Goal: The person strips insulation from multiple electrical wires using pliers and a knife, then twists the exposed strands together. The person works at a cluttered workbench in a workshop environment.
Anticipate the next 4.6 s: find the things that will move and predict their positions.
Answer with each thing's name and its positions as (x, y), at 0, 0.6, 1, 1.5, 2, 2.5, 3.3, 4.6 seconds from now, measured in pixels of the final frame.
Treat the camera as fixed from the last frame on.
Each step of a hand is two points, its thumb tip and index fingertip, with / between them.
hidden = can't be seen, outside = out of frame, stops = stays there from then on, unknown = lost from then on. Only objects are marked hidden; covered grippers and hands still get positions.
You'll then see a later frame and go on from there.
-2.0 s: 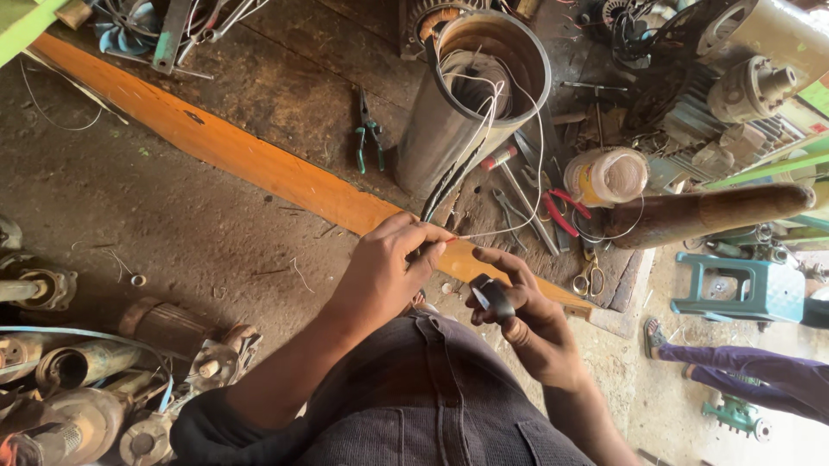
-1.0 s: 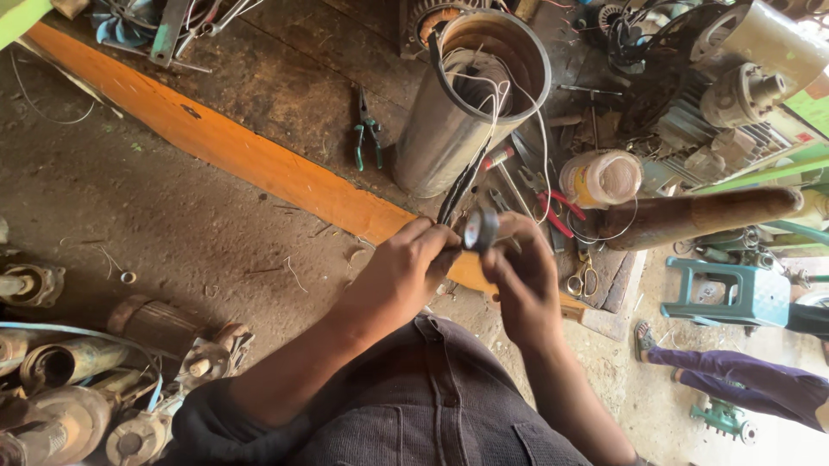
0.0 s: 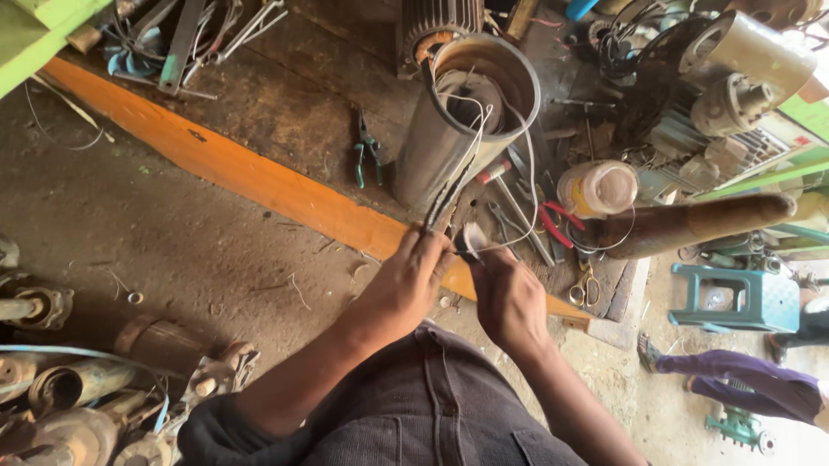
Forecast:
black electrical tape roll: (471, 241) (462, 238) (470, 230) (481, 271) (467, 247) (454, 264) (519, 222) (527, 230)
bunch of white and black-taped motor lead wires: (453, 189) (456, 194) (448, 188) (450, 185) (459, 190) (439, 184) (431, 189) (453, 189)
left hand: (456, 260)/(451, 243) (465, 260)/(448, 259) (463, 262)/(454, 258) (451, 254)/(456, 240) (468, 253)/(452, 247) (450, 245)/(435, 240) (442, 245)/(437, 236) (400, 303)/(395, 293)
right hand: (477, 269)/(492, 264) (471, 267)/(487, 261) (512, 285)/(525, 264) (502, 278)/(521, 267) (465, 273)/(470, 263) (440, 276)/(447, 251) (502, 221)/(503, 214) (525, 139)/(527, 136)

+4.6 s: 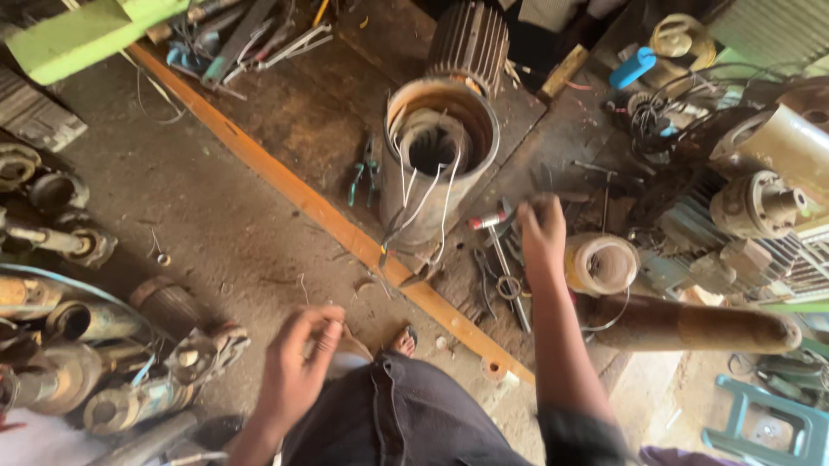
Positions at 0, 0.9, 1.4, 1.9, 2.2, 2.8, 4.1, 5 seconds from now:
strip of black rubber tape: hidden (444, 309) (416, 320) (399, 306) (426, 319) (405, 322) (374, 326) hidden
left hand: (335, 324)/(335, 313) (441, 325)/(442, 321) (408, 323)/(412, 316) (384, 317)/(387, 307) (360, 315)/(356, 310) (383, 336)/(386, 316) (345, 321)/(341, 311) (402, 269)/(407, 249)
right hand: (518, 193)/(522, 191) (450, 333)/(451, 315) (427, 330)/(421, 314) (404, 323)/(408, 310) (453, 323)/(451, 311) (407, 340)/(405, 345) (413, 365)/(414, 368) (442, 290)/(446, 272)

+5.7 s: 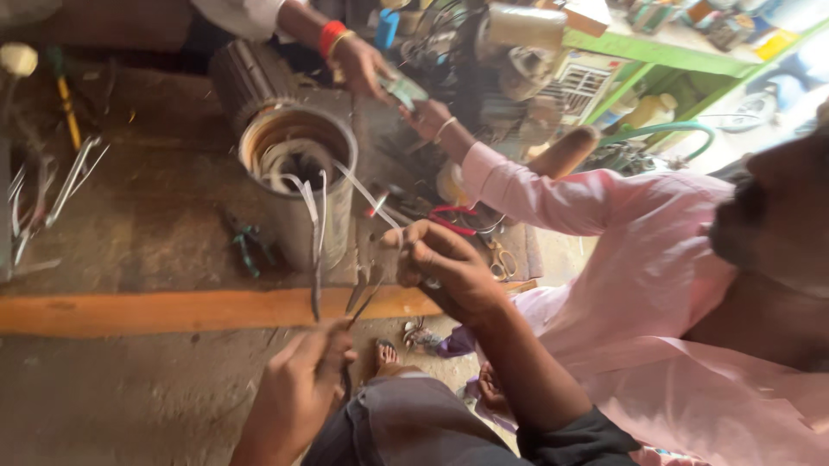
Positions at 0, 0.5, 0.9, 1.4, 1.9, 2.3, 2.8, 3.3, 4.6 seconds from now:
bunch of white and black-taped motor lead wires: (339, 246) (325, 250) (323, 258) (319, 261) (323, 267) (331, 256) (326, 264) (329, 260) (347, 259)
strip of black rubber tape: (347, 378) (365, 308) (386, 330) (369, 316) (362, 322) (370, 305) (368, 304) (366, 303) (372, 283)
left hand: (340, 338)/(338, 326) (360, 314)/(350, 280) (361, 326)/(353, 292) (357, 327)/(352, 317) (356, 338)/(354, 324) (371, 332)/(356, 315) (363, 341)/(365, 318) (370, 347)/(358, 312) (391, 323)/(383, 308)
right hand: (421, 247)/(413, 246) (387, 302)/(382, 304) (381, 309)/(377, 308) (390, 313)/(382, 305) (371, 328)/(379, 335) (367, 289)/(366, 280) (389, 327)/(378, 318) (371, 288)/(363, 279) (409, 293)/(400, 285)

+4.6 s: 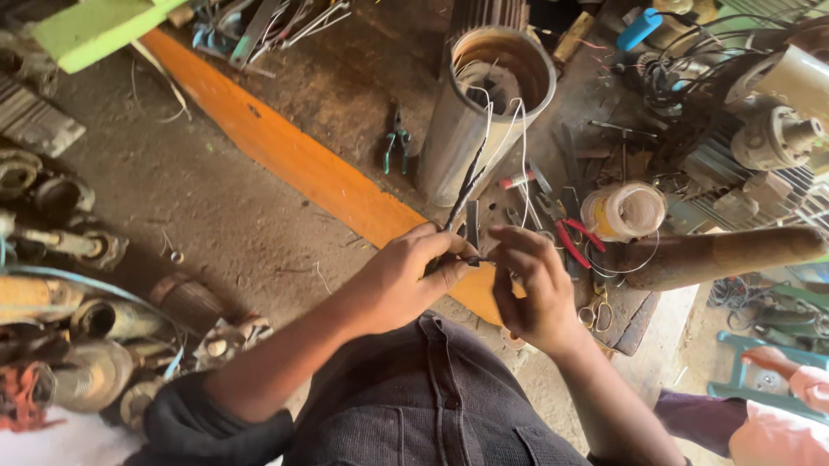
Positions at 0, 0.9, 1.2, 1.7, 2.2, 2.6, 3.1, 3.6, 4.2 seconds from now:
strip of black rubber tape: (471, 227) (475, 261) (465, 262) (475, 230) (474, 258) (478, 248) (475, 266) (472, 251) (479, 244)
left hand: (464, 270)/(465, 254) (465, 271)/(465, 257) (453, 275)/(450, 265) (468, 270)/(467, 251) (463, 274)/(462, 259) (475, 267)/(473, 252) (462, 268)/(462, 254) (469, 269)/(467, 250) (462, 272)/(465, 247)
right hand: (496, 259)/(494, 243) (493, 259)/(501, 242) (473, 262)/(469, 258) (493, 235)/(492, 216) (477, 250)/(479, 244) (483, 224)/(487, 209) (471, 267)/(474, 265) (489, 236)/(489, 214) (488, 233)/(484, 216)

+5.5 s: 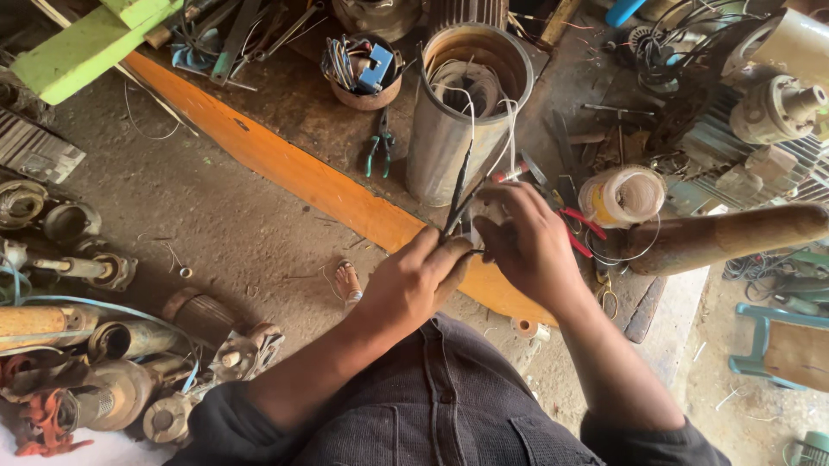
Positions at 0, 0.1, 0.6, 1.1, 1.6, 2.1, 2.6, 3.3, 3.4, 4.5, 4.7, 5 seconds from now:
strip of black rubber tape: (468, 230) (472, 251) (473, 267) (470, 250) (475, 250) (474, 255) (478, 250) (472, 263) (475, 265) (472, 241) (472, 241) (471, 256)
left hand: (466, 263)/(465, 240) (466, 264)/(461, 244) (464, 276)/(461, 259) (467, 264)/(463, 248) (462, 274)/(463, 258) (475, 269)/(471, 254) (462, 274)/(467, 252) (464, 268)/(466, 253) (465, 270)/(466, 254) (461, 266)/(458, 245) (469, 264)/(468, 244) (464, 267)/(465, 252)
right hand: (483, 228)/(483, 204) (494, 243)/(490, 218) (470, 266)/(479, 266) (484, 231)/(475, 210) (480, 250)/(479, 246) (483, 228)/(485, 209) (487, 246)/(487, 241) (479, 276)/(477, 271) (483, 257)/(485, 263) (474, 216)/(471, 213) (474, 222)/(469, 215) (485, 275)/(479, 263)

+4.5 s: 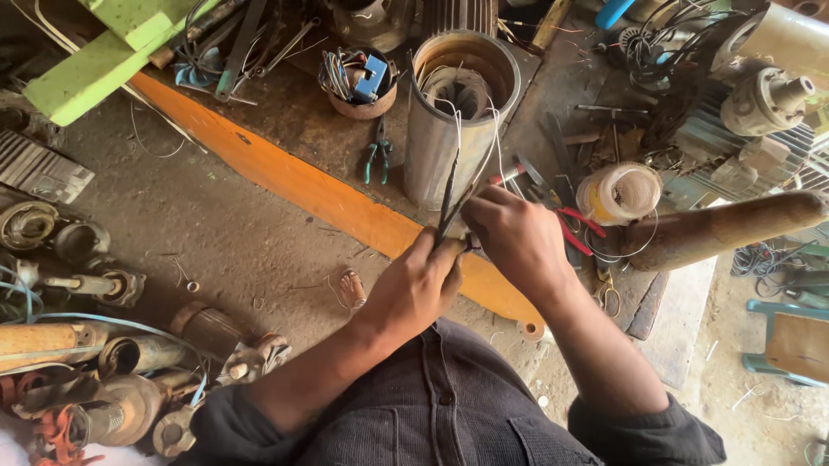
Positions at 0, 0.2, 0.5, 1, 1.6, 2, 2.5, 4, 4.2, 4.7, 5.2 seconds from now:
bunch of white and black-taped motor lead wires: (455, 186) (456, 187) (448, 187) (451, 187) (446, 191) stops
strip of black rubber tape: (470, 241) (470, 241) (469, 255) (475, 243) (468, 259) (456, 261) (456, 259) (459, 241) (463, 247) (462, 243) (462, 256)
right hand: (471, 217)/(468, 213) (472, 222)/(466, 215) (484, 273)/(477, 262) (478, 206)/(474, 192) (470, 296)/(472, 291) (529, 288)/(536, 264) (490, 309)/(494, 293) (458, 228)/(450, 222) (482, 249)/(470, 227) (467, 236)/(459, 229) (481, 260)/(468, 242)

